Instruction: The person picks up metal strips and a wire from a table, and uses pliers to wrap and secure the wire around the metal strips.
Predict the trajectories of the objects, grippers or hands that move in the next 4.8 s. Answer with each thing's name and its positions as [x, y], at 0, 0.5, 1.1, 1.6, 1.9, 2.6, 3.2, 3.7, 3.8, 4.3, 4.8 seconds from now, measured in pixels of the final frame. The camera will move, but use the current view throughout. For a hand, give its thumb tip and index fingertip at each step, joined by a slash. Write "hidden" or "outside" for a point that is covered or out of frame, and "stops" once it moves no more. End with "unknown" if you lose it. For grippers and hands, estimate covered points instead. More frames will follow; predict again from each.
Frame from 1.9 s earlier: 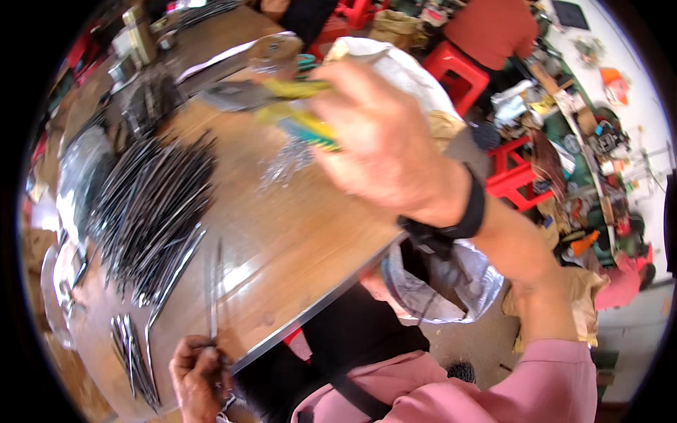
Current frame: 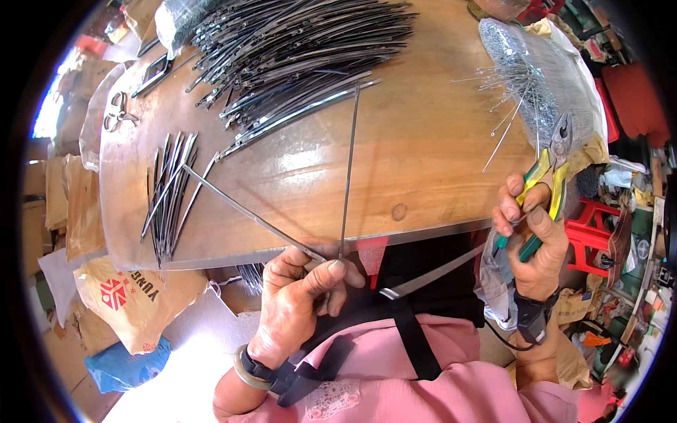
yellow-green pliers: [552, 169] [537, 165] [375, 244] [379, 250] [370, 264] [427, 267] [403, 276] [411, 278] [423, 265] [426, 274] [598, 200]
hinged metal strips: [323, 257] [328, 277] [337, 297] [331, 294] [326, 299] [364, 288] [361, 266] [355, 280] [353, 278] [377, 275] hidden
thin wire: [444, 269] [420, 250] [374, 284] [374, 292] hidden hidden hidden hidden hidden hidden hidden
left hand: [338, 265]/[341, 255] [341, 285]/[344, 277] [355, 314]/[358, 307] [340, 299]/[350, 288] [369, 308]/[369, 284] [369, 269]/[374, 270] [363, 269]/[361, 273] [367, 268]/[368, 274] [364, 267]/[368, 271] [379, 273]/[375, 276] [173, 243]/[169, 229]
right hand: [538, 212]/[532, 208] [494, 218]/[496, 203] [429, 262]/[420, 244] [427, 263]/[420, 251] [414, 271]/[411, 261] [437, 304]/[433, 273] [423, 307]/[430, 282] [430, 313]/[425, 283] [432, 311]/[424, 277] [431, 317]/[427, 284] [550, 224]/[553, 212]

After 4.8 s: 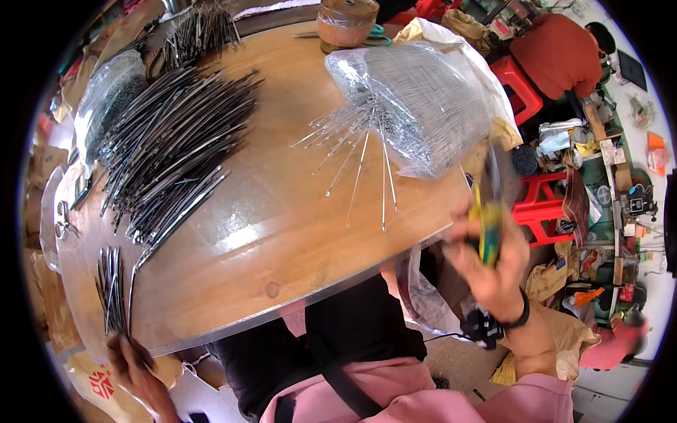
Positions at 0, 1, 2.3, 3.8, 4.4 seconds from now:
yellow-green pliers: [489, 206] [428, 119] [569, 230] [334, 283] [308, 327]
hinged metal strips: hidden hidden [246, 292] [277, 355] [282, 355]
thin wire: hidden hidden [478, 165] [306, 345] [305, 356]
left hand: [129, 342]/[123, 330] [159, 263]/[153, 245] [195, 336]/[197, 335] [294, 368]/[290, 363] [300, 375]/[298, 370]
right hand: [423, 261]/[428, 244] [430, 159]/[437, 135] [533, 238]/[547, 232] [331, 330]/[325, 316] [347, 341]/[333, 328]

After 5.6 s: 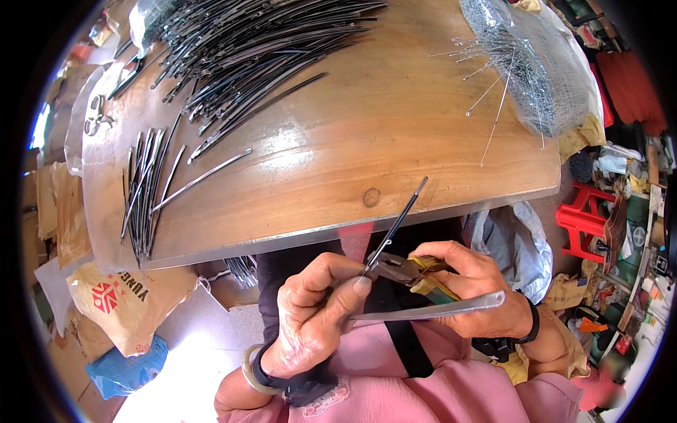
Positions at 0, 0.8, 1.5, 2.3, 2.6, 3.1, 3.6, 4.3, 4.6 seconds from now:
yellow-green pliers: [419, 278] [395, 271] [375, 260] [374, 240] [409, 244] [387, 258] [572, 174] [519, 219] [562, 140]
hinged metal strips: [365, 275] [342, 271] [288, 262] [279, 254] hidden hidden hidden hidden hidden
left hand: [361, 281]/[368, 279] [341, 276]/[346, 274] [298, 256]/[307, 259] [288, 244]/[300, 243] [212, 260]/[219, 248] [164, 224]/[160, 212] [190, 233]/[173, 209] [213, 170]/[209, 148] [216, 172]/[216, 156]
right hand: [424, 315]/[419, 283] [411, 305]/[411, 276] [384, 308]/[388, 270] [382, 287]/[376, 250] [400, 292]/[400, 259] [385, 296]/[385, 268] [514, 238]/[516, 226] [505, 222]/[517, 214] [525, 190]/[526, 174]

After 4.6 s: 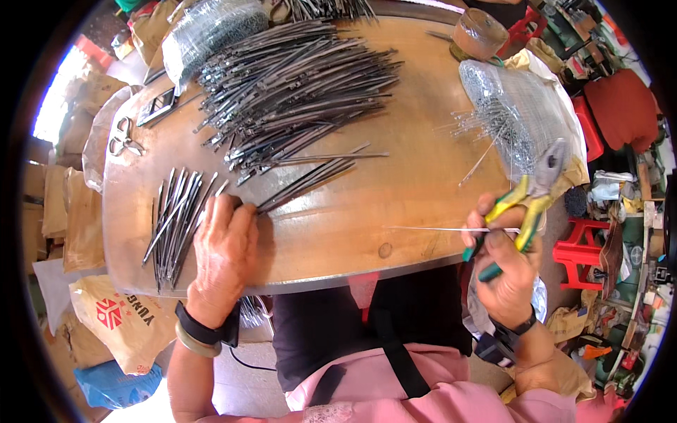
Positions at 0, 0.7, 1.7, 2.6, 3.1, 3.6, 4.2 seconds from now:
yellow-green pliers: [529, 199] [510, 243] [515, 256] [379, 297] [443, 290] [425, 312] [418, 290]
hinged metal strips: [291, 190] [281, 228] [353, 316] [344, 324] [363, 297] [380, 319] [350, 297]
thin wire: [450, 228] hidden [417, 306] [367, 328] hidden hidden hidden
left hand: [250, 220]/[251, 207] [262, 287]/[258, 260] [369, 332]/[365, 326] [339, 331]/[360, 296] [369, 303]/[374, 305] [374, 307]/[372, 308] [361, 295]/[364, 297]
right hand: [499, 241]/[501, 228] [519, 273]/[513, 274] [470, 287]/[475, 274] [427, 306]/[414, 290] [433, 309]/[435, 284] [426, 329]/[424, 305] [421, 328]/[415, 291]

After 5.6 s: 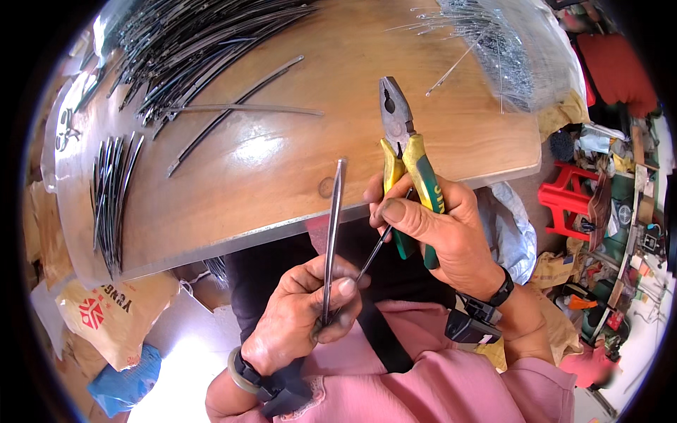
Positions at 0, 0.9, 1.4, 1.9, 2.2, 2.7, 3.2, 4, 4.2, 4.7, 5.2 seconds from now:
yellow-green pliers: [404, 153] [392, 155] [391, 152] [389, 151] [458, 232] [488, 124] [648, 213] [509, 152] [523, 170] [536, 171] [354, 215]
hinged metal strips: [333, 277] [308, 305] [310, 296] [297, 282] [222, 277] [116, 213] hidden hidden hidden hidden hidden
hinged metal strips: [233, 108] [233, 108] [233, 108] [233, 108] [233, 108] [233, 108] [231, 119] [259, 211] [269, 236] [326, 269] [318, 271]
thin wire: hidden hidden hidden hidden hidden hidden [536, 129] [448, 277] [421, 310] [398, 248] [352, 260]
left hand: [348, 278]/[360, 280] [316, 313]/[312, 310] [330, 304]/[332, 295] [302, 286]/[295, 290] [248, 309]/[237, 277] [129, 252]/[99, 228] [182, 182]/[178, 168] [245, 290]/[251, 252] [270, 296]/[295, 217] [338, 285]/[334, 277] [331, 294]/[329, 292]
right hand: [392, 206]/[385, 206] [378, 203]/[376, 210] [377, 199]/[376, 209] [369, 204]/[370, 211] [449, 256]/[455, 238] [518, 130]/[527, 121] [601, 184]/[601, 172] [522, 188]/[513, 194] [523, 207]/[510, 208] [472, 221]/[478, 206] [415, 234]/[400, 212]

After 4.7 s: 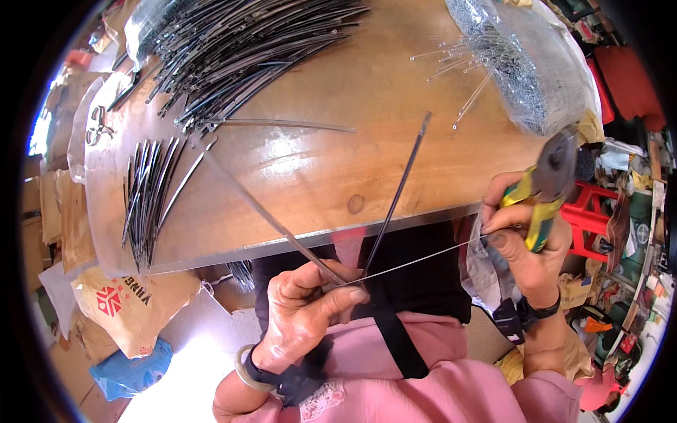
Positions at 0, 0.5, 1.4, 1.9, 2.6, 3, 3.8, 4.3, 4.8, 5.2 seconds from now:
yellow-green pliers: [542, 192] [377, 229] [432, 261] [397, 270] [381, 268] [471, 168] [616, 134] [578, 188] [592, 194] [440, 220]
hinged metal strips: [349, 277] [342, 279] [355, 268] [353, 264] [303, 209] [135, 248] hidden hidden hidden hidden
hinged metal strips: hidden hidden hidden hidden hidden hidden hidden [223, 167] [350, 258] [357, 257]
thin wire: [415, 261] [373, 271] hidden hidden hidden hidden hidden hidden hidden hidden
thin wire: hidden hidden hidden hidden hidden hidden [559, 109] [481, 183] [448, 255] [403, 262]
left hand: [358, 293]/[356, 285] [351, 301]/[350, 299] [354, 271]/[361, 272] [348, 262]/[352, 262] [309, 203]/[328, 200] [156, 249]/[161, 247] [198, 80]/[197, 70] [208, 241]/[215, 218] [360, 283]/[358, 269] [370, 290]/[376, 284]
right hand: [482, 238]/[488, 225] [431, 250]/[419, 229] [427, 297]/[434, 264] [408, 304]/[415, 273] [387, 297]/[391, 276] [485, 177]/[489, 162] [575, 140]/[584, 130] [535, 211]/[538, 201] [536, 236]/[539, 229] [471, 239]/[468, 218]

